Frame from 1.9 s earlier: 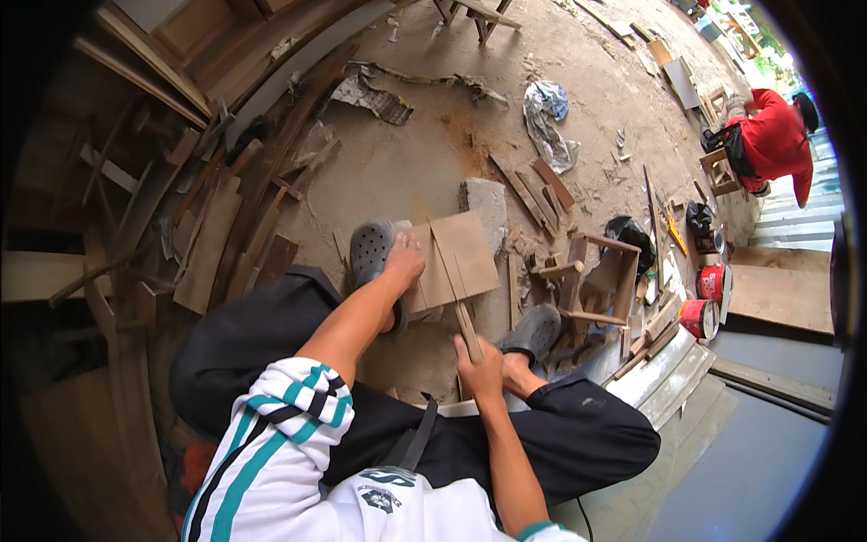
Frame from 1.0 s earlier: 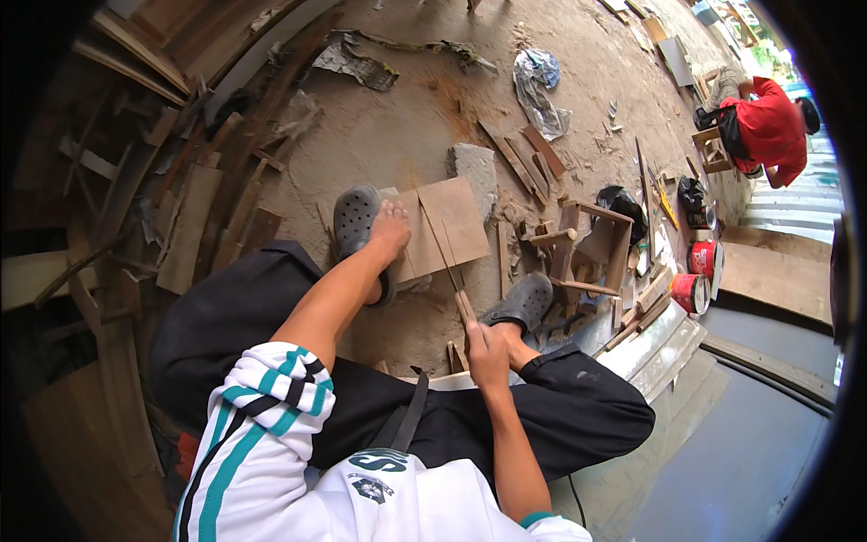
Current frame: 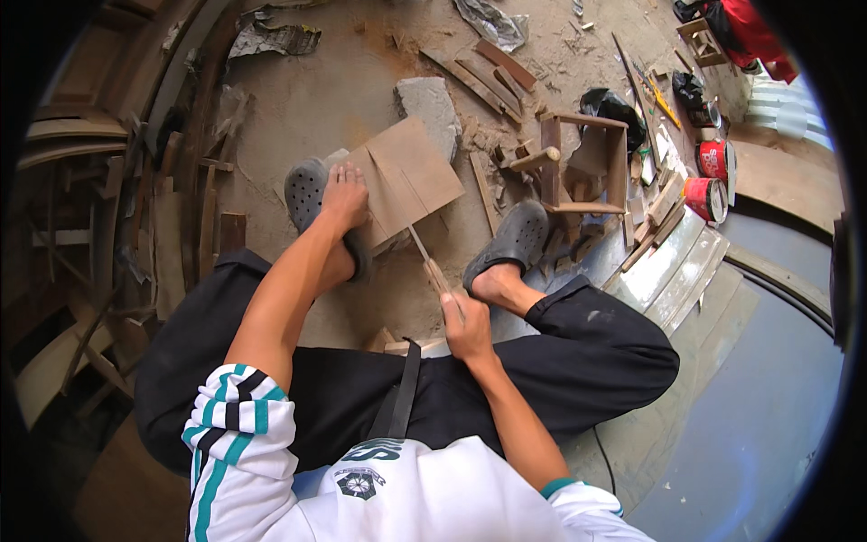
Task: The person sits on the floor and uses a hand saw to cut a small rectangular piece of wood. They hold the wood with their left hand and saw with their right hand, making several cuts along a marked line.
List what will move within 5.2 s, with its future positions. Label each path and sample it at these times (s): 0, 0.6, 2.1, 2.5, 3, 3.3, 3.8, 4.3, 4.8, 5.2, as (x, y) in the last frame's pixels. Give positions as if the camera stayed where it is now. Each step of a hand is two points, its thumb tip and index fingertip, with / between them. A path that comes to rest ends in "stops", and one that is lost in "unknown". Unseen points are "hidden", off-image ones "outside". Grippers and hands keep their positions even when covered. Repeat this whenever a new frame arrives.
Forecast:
hand saw with wooden handle: (424, 255) (427, 235) (405, 207) (396, 192) (401, 199) (428, 240) (447, 258) (493, 272) (531, 241) (522, 237)
left hand: (364, 218)/(355, 170) (365, 217)/(357, 170) (366, 219)/(356, 172) (368, 218)/(359, 171) (367, 217)/(359, 170) (364, 217)/(357, 170) (365, 216)/(356, 167) (375, 201)/(360, 162) (446, 221)/(451, 185) (444, 254)/(469, 239)
right hand: (440, 288)/(443, 302) (451, 274)/(454, 289) (424, 246)/(427, 261) (413, 222)/(416, 237) (422, 240)/(426, 255) (449, 276)/(453, 290) (471, 298)/(472, 312) (543, 337)/(527, 358) (582, 346)/(557, 350) (561, 353)/(544, 337)

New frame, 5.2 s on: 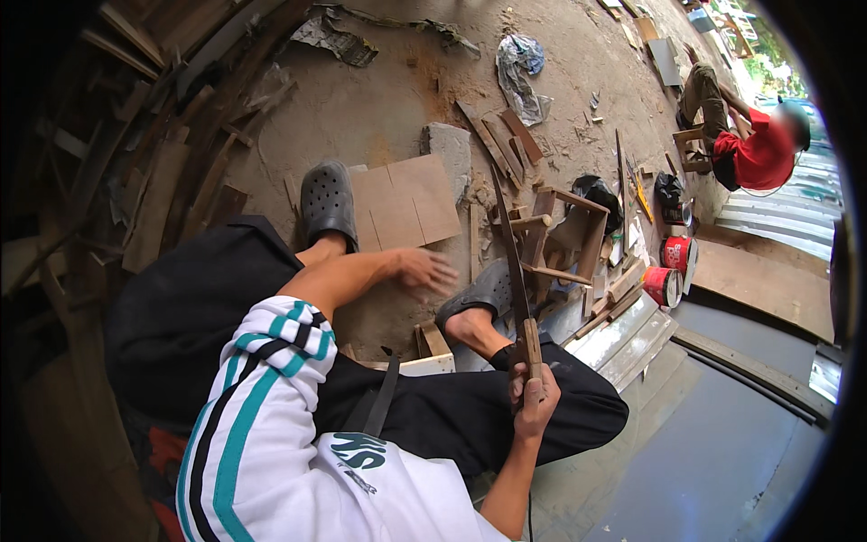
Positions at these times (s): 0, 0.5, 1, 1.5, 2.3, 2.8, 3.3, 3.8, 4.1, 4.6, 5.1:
hand saw with wooden handle: (518, 278) (513, 283) (430, 244) (422, 244) (424, 242) (410, 220) (412, 227) (421, 258) (413, 228) (415, 229) (416, 246)
left hand: (424, 288)/(449, 280) (427, 317)/(445, 313) (367, 202)/(362, 168) (373, 227)/(373, 173) (373, 227)/(374, 173) (370, 228)/(372, 175) (371, 226)/(372, 176) (366, 217)/(370, 174) (369, 222)/(372, 176) (369, 224)/(371, 174) (363, 223)/(365, 171)
right hand: (536, 378)/(517, 368) (512, 363)/(512, 356) (435, 293)/(452, 288) (427, 297)/(434, 268) (431, 293)/(431, 265) (419, 271)/(417, 243) (426, 278)/(426, 249) (430, 315)/(428, 287) (422, 280)/(422, 252) (420, 283)/(422, 255) (421, 314)/(423, 281)

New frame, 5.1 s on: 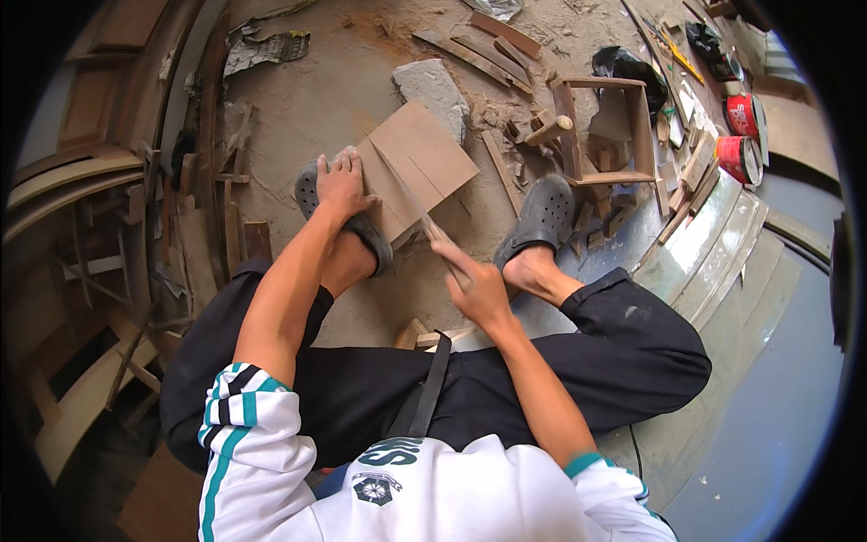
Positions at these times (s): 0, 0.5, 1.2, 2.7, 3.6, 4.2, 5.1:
hand saw with wooden handle: (421, 213) (436, 237) (419, 197) (441, 240) (449, 252) (414, 184) (420, 186)
right hand: (455, 281)/(442, 248) (462, 289)/(448, 263) (439, 238)/(429, 209) (471, 302)/(459, 272) (478, 298)/(462, 273) (438, 231)/(428, 205) (450, 242)/(439, 216)

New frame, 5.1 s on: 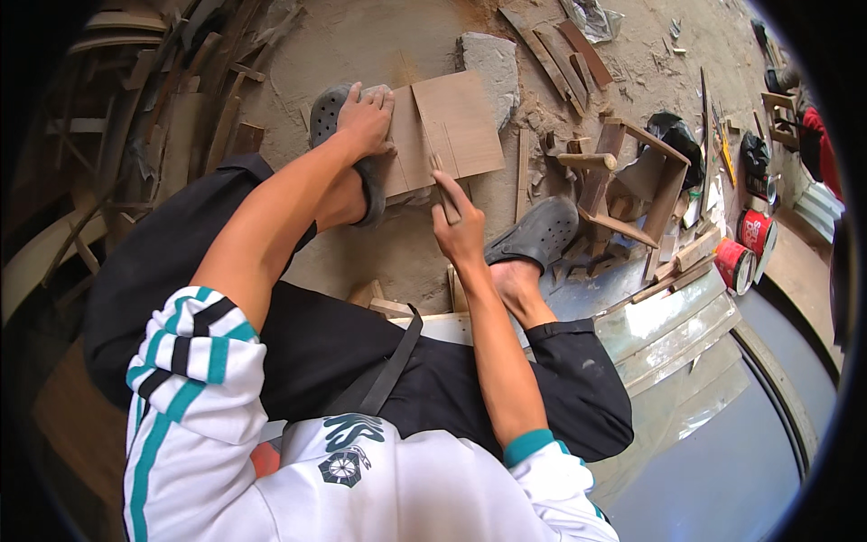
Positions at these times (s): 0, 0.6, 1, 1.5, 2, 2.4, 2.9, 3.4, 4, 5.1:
hand saw with wooden handle: (432, 156) (446, 238) (446, 227) (448, 243) (445, 241) (449, 256) (445, 238) (438, 185) (433, 162) (445, 229)
right hand: (442, 222)/(440, 192) (460, 298)/(456, 270) (459, 287)/(454, 257) (459, 302)/(456, 271) (452, 295)/(451, 265) (461, 319)/(457, 288) (457, 296)/(455, 266) (455, 248)/(451, 220) (447, 227)/(445, 195) (457, 281)/(453, 252)

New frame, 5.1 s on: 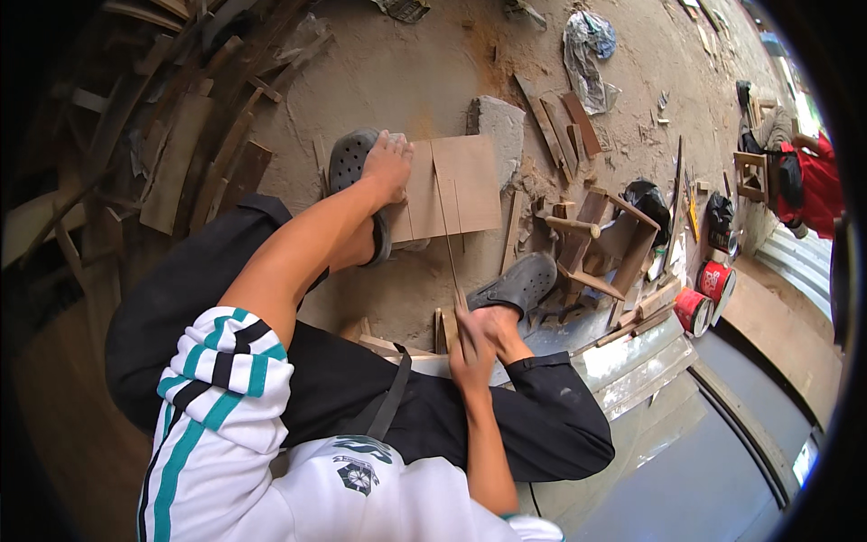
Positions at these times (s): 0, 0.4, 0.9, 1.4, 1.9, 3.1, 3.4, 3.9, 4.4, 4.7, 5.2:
hand saw with wooden handle: (455, 278) (457, 283) (452, 262) (458, 245) (460, 266) (463, 241) (460, 231) (459, 231) (460, 238) (459, 260) (462, 244)
left hand: (402, 198)/(411, 143) (400, 199)/(407, 145) (404, 199)/(413, 144) (408, 195)/(416, 142) (418, 218)/(426, 162) (428, 231)/(434, 175) (425, 232)/(431, 172) (421, 233)/(431, 175) (423, 230)/(431, 177) (420, 228)/(427, 178) (426, 225)/(425, 172)
right hand: (459, 325)/(461, 299) (461, 340)/(461, 313) (457, 311)/(462, 283) (457, 301)/(462, 272) (455, 319)/(462, 288) (453, 290)/(463, 258) (453, 280)/(463, 246) (451, 284)/(462, 252) (457, 288)/(466, 258) (454, 315)/(465, 281) (455, 301)/(466, 265)

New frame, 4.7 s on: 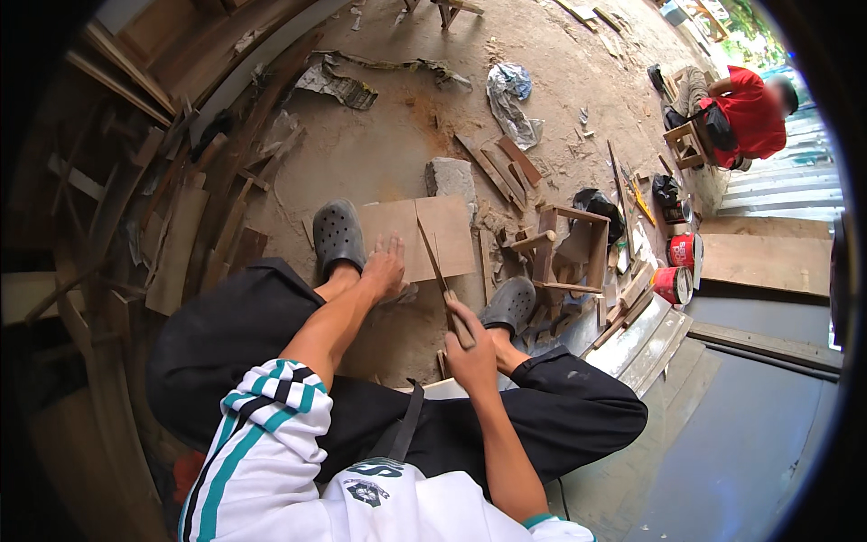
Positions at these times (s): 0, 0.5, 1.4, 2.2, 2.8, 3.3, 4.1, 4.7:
hand saw with wooden handle: (443, 285) (442, 272) (434, 259) (477, 337) (529, 321) (491, 302) (441, 275) (434, 263)
left hand: (405, 285)/(400, 239) (409, 280)/(398, 235) (410, 286)/(400, 240) (405, 274)/(394, 234) (448, 320)/(468, 300) (431, 327)/(449, 310) (394, 277)/(399, 220) (394, 277)/(396, 220)
right hand: (451, 331)/(453, 301) (449, 319)/(450, 288) (444, 309)/(444, 281) (493, 394)/(494, 364) (536, 398)/(545, 374) (506, 368)/(512, 342) (446, 321)/(447, 291) (439, 308)/(440, 281)

